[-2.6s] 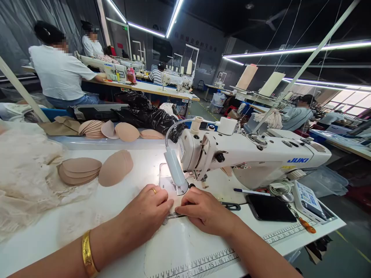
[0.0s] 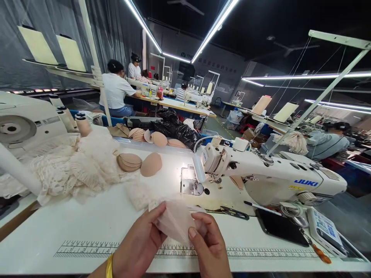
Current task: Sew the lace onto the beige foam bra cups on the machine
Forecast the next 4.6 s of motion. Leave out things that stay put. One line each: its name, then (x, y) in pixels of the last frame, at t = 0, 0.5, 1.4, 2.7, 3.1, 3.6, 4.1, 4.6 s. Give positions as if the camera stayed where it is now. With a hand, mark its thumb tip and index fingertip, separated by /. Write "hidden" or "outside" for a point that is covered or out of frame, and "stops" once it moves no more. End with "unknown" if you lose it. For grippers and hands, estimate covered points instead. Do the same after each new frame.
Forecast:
sheer cream lace piece: (174, 220) (180, 226) (183, 225) (190, 220) (197, 212) (200, 211) (201, 209) (197, 196)
beige foam bra cup: (177, 222) (183, 228) (186, 227) (194, 205) (195, 199) (196, 198) (197, 197) (196, 189)
left hand: (168, 202)/(170, 201) (178, 207)/(182, 207) (185, 205)/(187, 207) (182, 218)/(180, 223) (180, 208)/(183, 212) (184, 207)/(185, 211) (183, 203)/(185, 207) (182, 192)/(184, 197)
right hand: (193, 225)/(192, 215) (196, 232)/(198, 212) (199, 224)/(202, 210) (199, 198)/(196, 205) (206, 195)/(199, 198) (207, 194)/(198, 194) (207, 194)/(199, 193) (207, 195)/(198, 196)

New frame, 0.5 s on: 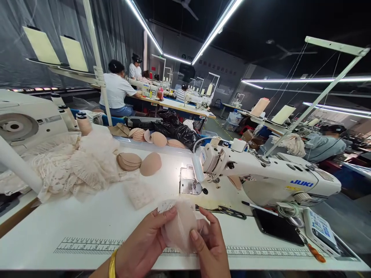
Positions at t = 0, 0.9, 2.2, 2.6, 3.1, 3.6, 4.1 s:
sheer cream lace piece: (179, 224) (182, 224) (189, 219) (196, 212) (198, 210) (199, 209) (196, 196)
beige foam bra cup: (181, 226) (185, 225) (193, 205) (194, 198) (195, 198) (196, 197) (195, 189)
left hand: (178, 205)/(181, 206) (184, 203)/(186, 206) (180, 217)/(179, 221) (179, 207)/(182, 211) (183, 206)/(184, 210) (182, 203)/(184, 206) (181, 191)/(183, 196)
right hand: (195, 230)/(197, 212) (198, 223)/(201, 209) (198, 198)/(195, 204) (205, 195)/(198, 198) stops

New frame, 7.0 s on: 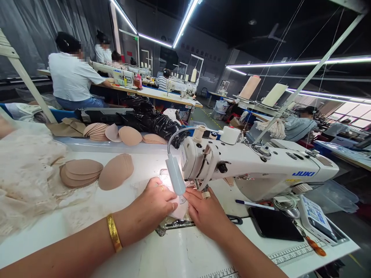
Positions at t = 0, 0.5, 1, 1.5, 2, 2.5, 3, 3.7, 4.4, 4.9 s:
sheer cream lace piece: (180, 207) (181, 208) (181, 209) (182, 209) (181, 210) (167, 192) (161, 177) stops
beige foam bra cup: (180, 208) (181, 209) (182, 211) (182, 211) (182, 211) (171, 194) (166, 179) (167, 176) stops
sheer cream lace piece: (82, 214) (82, 214) (82, 214) (82, 214) (82, 214) (82, 214) (82, 214) (82, 214) outside outside
left hand: (164, 204)/(166, 213) (164, 205)/(167, 214) (165, 204)/(169, 216) (163, 206)/(168, 217) (163, 207)/(168, 216) (167, 218)/(170, 229) (165, 201)/(168, 209) (98, 273)/(123, 249) outside (110, 267)/outside
right hand: (191, 203)/(179, 192) (194, 201)/(183, 193) (196, 194)/(189, 191) (197, 195)/(189, 192) (196, 196)/(189, 194) (194, 214)/(188, 220) (191, 206)/(183, 208) (198, 197)/(193, 195) outside outside/(144, 265)

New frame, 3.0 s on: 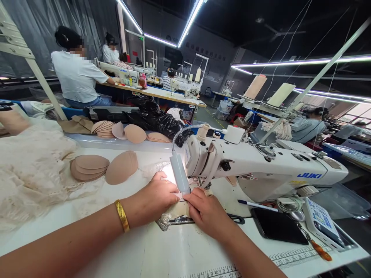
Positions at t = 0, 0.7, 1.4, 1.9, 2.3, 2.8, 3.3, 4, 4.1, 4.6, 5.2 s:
sheer cream lace piece: (93, 204) (93, 204) outside (117, 276) outside (135, 267) (143, 250) (155, 257) (135, 267) (149, 209) (167, 214)
beige foam bra cup: (122, 167) (122, 167) (122, 167) (122, 167) (122, 167) (122, 167) (127, 162) (139, 250) (124, 276) (149, 210) (165, 221)
left hand: (168, 197)/(171, 205) (105, 260)/(128, 239) outside/(123, 272) (117, 254)/outside outside/(152, 260) (135, 259)/(137, 244) (118, 173)/(118, 177) (144, 246)/(145, 222) (146, 267)/(156, 204) (130, 215)/(125, 220) (156, 210)/(160, 220)
right hand: (193, 203)/(185, 205) (200, 195)/(196, 193) outside (130, 275)/(148, 255) (162, 238)/(158, 234) (159, 234)/(161, 237) (162, 217)/(166, 228) (163, 247)/(165, 230) (159, 263)/(156, 244) (174, 229)/(165, 225) (186, 207)/(176, 212)

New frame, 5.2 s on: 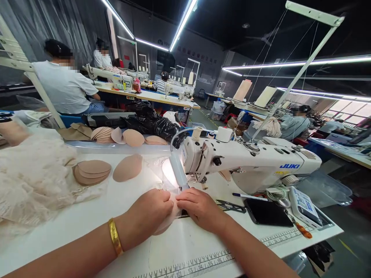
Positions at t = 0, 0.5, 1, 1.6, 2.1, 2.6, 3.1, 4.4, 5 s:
sheer cream lace piece: (169, 210) (178, 199) (180, 199) (181, 200) (179, 194) (177, 193) (178, 191) (153, 250) (155, 248)
beige foam bra cup: (167, 217) (177, 203) (180, 202) (181, 202) (178, 195) (178, 193) (178, 191) (157, 269) (155, 254)
left hand: (159, 207)/(163, 215) (165, 205)/(172, 211) (169, 203)/(174, 212) (178, 205)/(175, 211) (174, 195)/(176, 196) (173, 192)/(178, 192) (169, 190)/(177, 195) (152, 245)/(159, 223) (152, 215)/(161, 211)
right hand: (186, 202)/(177, 207) (191, 203)/(182, 205) (194, 207)/(187, 212) (194, 206)/(185, 208) (191, 199)/(181, 198) (192, 200)/(183, 201) (193, 201)/(182, 200) (168, 233)/(168, 205) (173, 229)/(171, 204)

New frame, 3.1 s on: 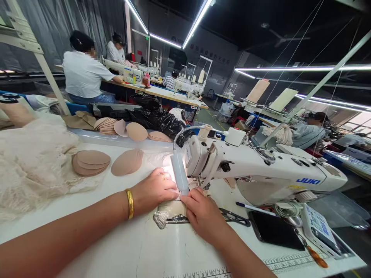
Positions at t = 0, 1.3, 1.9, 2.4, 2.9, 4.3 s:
sheer cream lace piece: (177, 193) (141, 262) (144, 259) (153, 247) (154, 236) (182, 232)
beige foam bra cup: (177, 194) outside (144, 265) (155, 252) (167, 255) (179, 212)
left hand: (167, 191)/(176, 197) (139, 260)/(151, 230) (144, 221)/(155, 216) (142, 218)/(153, 212) (155, 260)/(166, 239) (157, 228)/(165, 233)
right hand: (192, 206)/(181, 203) (160, 245)/(164, 209) (166, 240)/(167, 208) (164, 248)/(178, 207) (167, 271)/(184, 207) (191, 201)/(180, 201)

